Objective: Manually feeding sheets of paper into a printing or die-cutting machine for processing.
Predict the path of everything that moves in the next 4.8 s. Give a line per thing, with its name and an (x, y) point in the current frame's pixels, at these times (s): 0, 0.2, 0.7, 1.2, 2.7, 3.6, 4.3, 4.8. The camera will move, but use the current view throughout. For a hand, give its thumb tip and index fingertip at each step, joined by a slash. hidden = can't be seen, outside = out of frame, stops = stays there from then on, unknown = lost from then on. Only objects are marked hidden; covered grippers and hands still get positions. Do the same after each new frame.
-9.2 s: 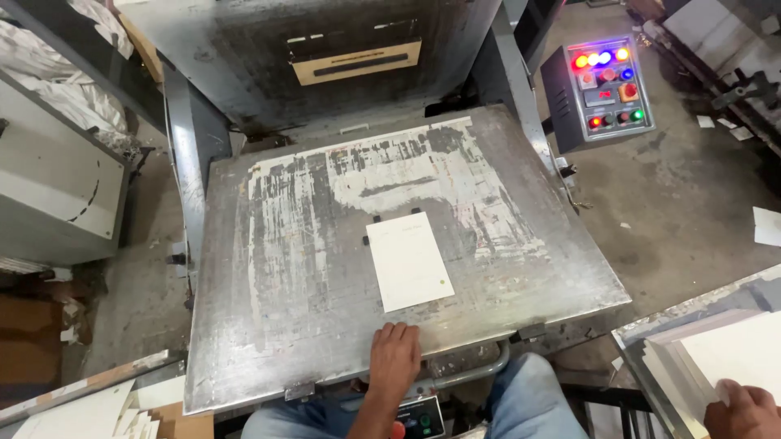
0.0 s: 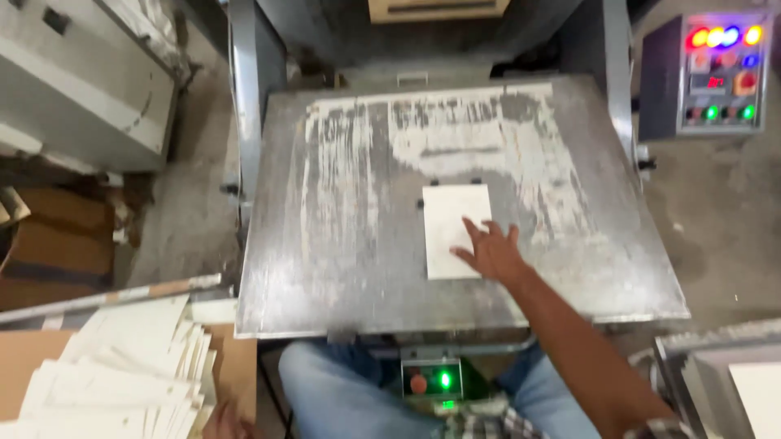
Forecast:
white paper sheet: (458, 229) (448, 210) hidden hidden (473, 229) hidden hidden (111, 436)
white paper sheet: (759, 400) (759, 400) (759, 400) (759, 400) outside (461, 233) (451, 229) (452, 231)
left hand: (245, 412)/(236, 392) (270, 379)/(262, 358) (360, 369)/(364, 347) (398, 368)/(405, 357) (448, 273)/(453, 258) unknown
right hand: (455, 249)/(468, 217) (444, 224)/(460, 192) (543, 247)/(548, 235) (711, 428)/(768, 432) (774, 416)/(770, 408) (486, 278)/(471, 258) (472, 268)/(463, 250) (447, 255)/(460, 224)

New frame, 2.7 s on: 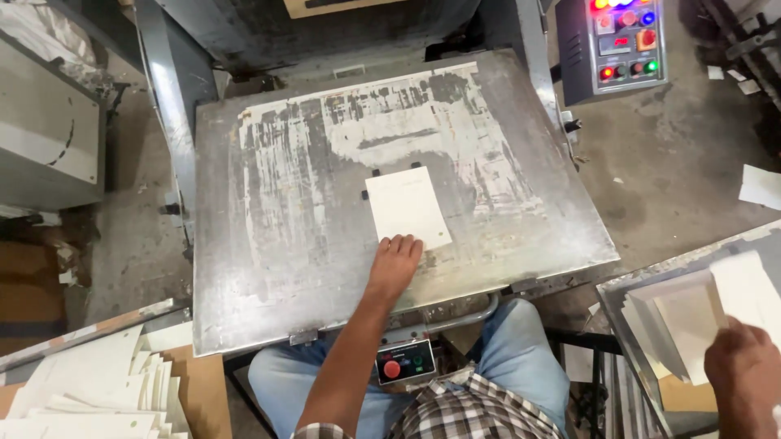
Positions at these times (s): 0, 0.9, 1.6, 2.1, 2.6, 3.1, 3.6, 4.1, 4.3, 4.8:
white paper sheet: (408, 210) hidden hidden outside stops
white paper sheet: (747, 293) (412, 217) (403, 215) (405, 217) hidden hidden hidden (389, 98) (389, 98) (411, 195)
white paper sheet: hidden (694, 329) (694, 329) (694, 329) (694, 329) (694, 329) (708, 315) (717, 317) (730, 312) (756, 277)
right hand: (722, 332)/(718, 325) (449, 257)/(431, 240) (434, 250)/(423, 234) (407, 242)/(416, 210) (475, 223)/(477, 207) (671, 350)/(715, 339) (690, 352)/(707, 340) (693, 361)/(701, 347) (703, 360)/(710, 343) (729, 316)/(721, 315)

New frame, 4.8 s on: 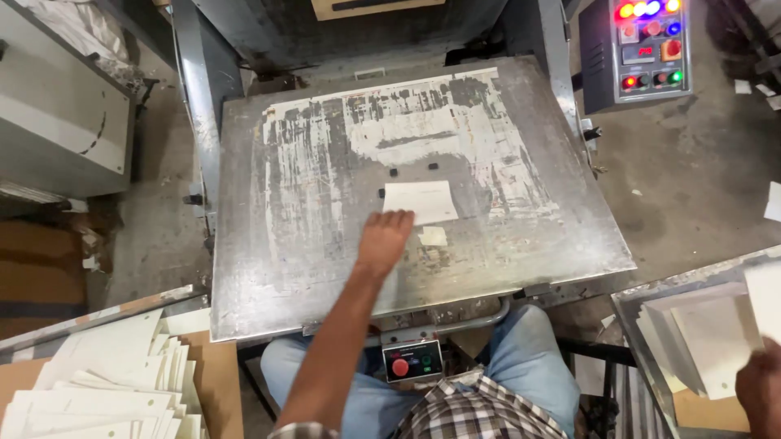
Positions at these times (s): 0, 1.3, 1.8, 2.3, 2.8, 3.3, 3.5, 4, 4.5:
white paper sheet: (419, 202) hidden outside outside outside outside outside hidden hidden
white paper sheet: (766, 302) (406, 213) (410, 222) hidden hidden hidden hidden (407, 164) (414, 209)
white paper sheet: hidden (696, 337) (696, 337) (696, 337) (696, 337) (710, 327) (715, 321) (739, 326) (728, 263)
right hand: (739, 338)/(731, 337) (452, 248)/(435, 231) (424, 244)/(433, 215) (517, 229)/(518, 219) (681, 354)/(707, 349) (681, 360)/(709, 338) (683, 358)/(700, 340) (700, 377)/(705, 360) (726, 326)/(723, 321)

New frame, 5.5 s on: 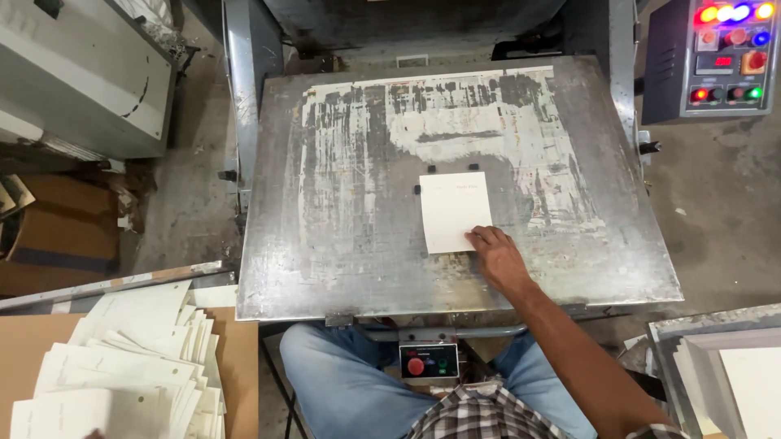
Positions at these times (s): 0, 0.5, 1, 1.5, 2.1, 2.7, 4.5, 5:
white paper sheet: (754, 393) (754, 393) (754, 393) (754, 393) (754, 393) (754, 393) (456, 209) (455, 210)
right hand: (485, 254)/(471, 235) (485, 252)/(471, 235) (468, 253)/(471, 223) (490, 211)/(493, 196) (681, 400)/(733, 391) (718, 410)/(734, 394) (479, 250)/(464, 232) (482, 250)/(465, 233)

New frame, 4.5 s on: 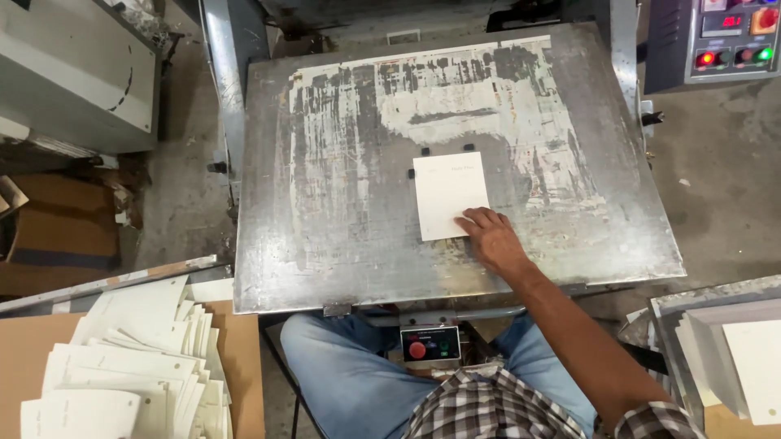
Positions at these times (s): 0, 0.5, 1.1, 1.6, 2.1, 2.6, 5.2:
white paper sheet: (757, 368) (757, 368) (757, 368) (757, 368) (774, 357) (776, 351) (448, 194)
right hand: (476, 236)/(460, 218) (479, 236)/(462, 219) (445, 211)/(456, 181) (579, 255)/(582, 250) (712, 385)/(757, 375) (726, 392)/(756, 372) (475, 233)/(463, 217)

